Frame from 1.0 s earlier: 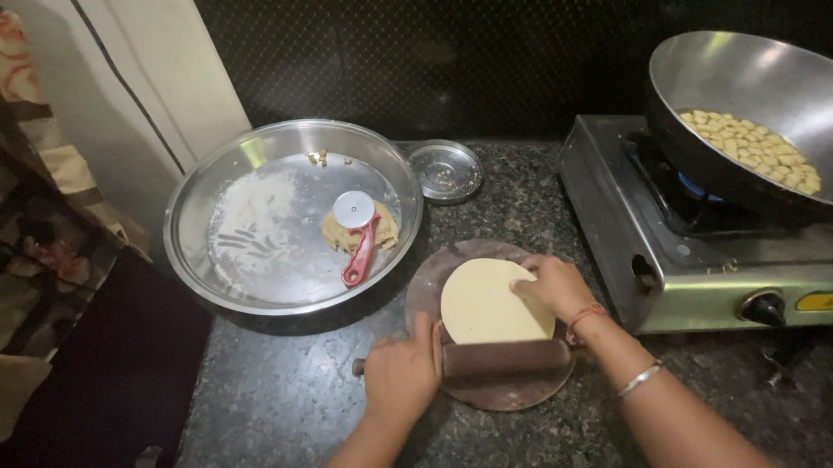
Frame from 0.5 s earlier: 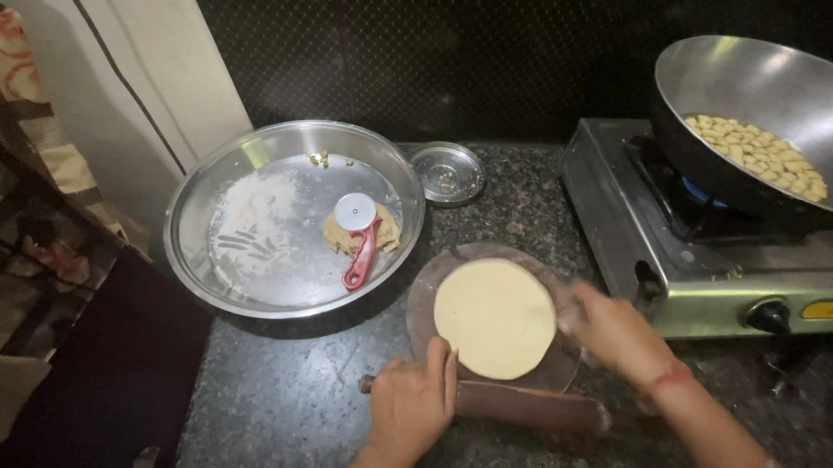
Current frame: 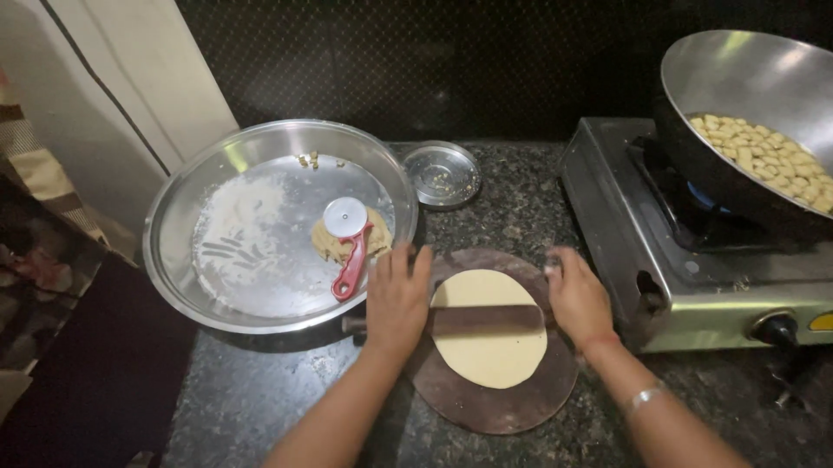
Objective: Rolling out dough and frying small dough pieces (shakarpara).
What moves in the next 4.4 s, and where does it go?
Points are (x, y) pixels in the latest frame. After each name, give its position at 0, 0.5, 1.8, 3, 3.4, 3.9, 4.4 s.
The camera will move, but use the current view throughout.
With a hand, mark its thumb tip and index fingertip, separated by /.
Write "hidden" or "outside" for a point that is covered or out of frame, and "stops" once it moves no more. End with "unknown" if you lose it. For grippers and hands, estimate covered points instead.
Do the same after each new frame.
dark wooden rolling pin: (479, 321) (480, 328) (502, 418) (485, 333) (486, 362) (508, 403) (496, 354)
left hand: (416, 276)/(419, 244) (417, 300)/(422, 275) (446, 366)/(433, 360) (431, 306)/(426, 285) (434, 338)/(425, 335) (446, 362)/(427, 364) (428, 332)/(405, 326)
right hand: (551, 266)/(553, 253) (537, 280)/(546, 264) (543, 334)/(552, 334) (544, 286)/(550, 278) (543, 310)/(555, 294) (500, 301)/(496, 290) (556, 313)/(558, 313)

